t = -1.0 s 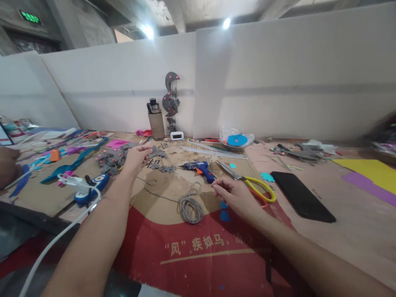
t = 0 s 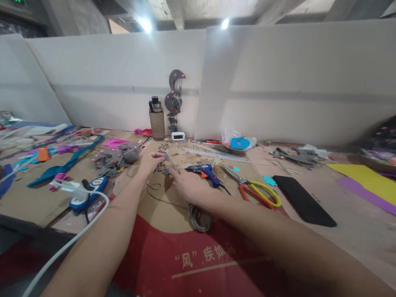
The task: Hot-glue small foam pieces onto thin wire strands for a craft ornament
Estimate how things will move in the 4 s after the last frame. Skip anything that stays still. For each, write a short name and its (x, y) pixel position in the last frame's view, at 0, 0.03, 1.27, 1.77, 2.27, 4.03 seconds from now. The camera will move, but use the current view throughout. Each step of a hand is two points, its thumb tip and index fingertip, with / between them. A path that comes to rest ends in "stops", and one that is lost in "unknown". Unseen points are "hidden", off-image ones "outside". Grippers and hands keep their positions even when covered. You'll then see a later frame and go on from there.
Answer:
left hand: (166, 158)/(165, 157) (165, 159)/(165, 157) (165, 164)/(166, 164) (157, 150)/(159, 148) (157, 157)/(161, 153) (161, 152)/(160, 151)

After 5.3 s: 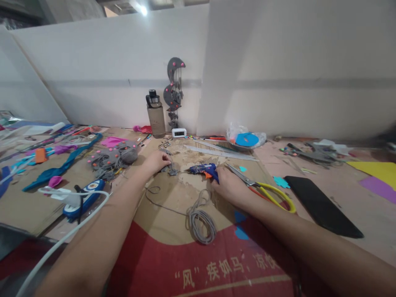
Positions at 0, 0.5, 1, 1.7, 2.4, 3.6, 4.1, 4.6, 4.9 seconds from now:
blue hot glue gun: (206, 169) (206, 170) (207, 170) (206, 170) (207, 165) (192, 156) stops
right hand: (216, 179)/(215, 176) (215, 178)/(215, 175) (215, 178)/(215, 175) (214, 179)/(215, 175) (218, 177)/(212, 172) (192, 162)/(192, 162) stops

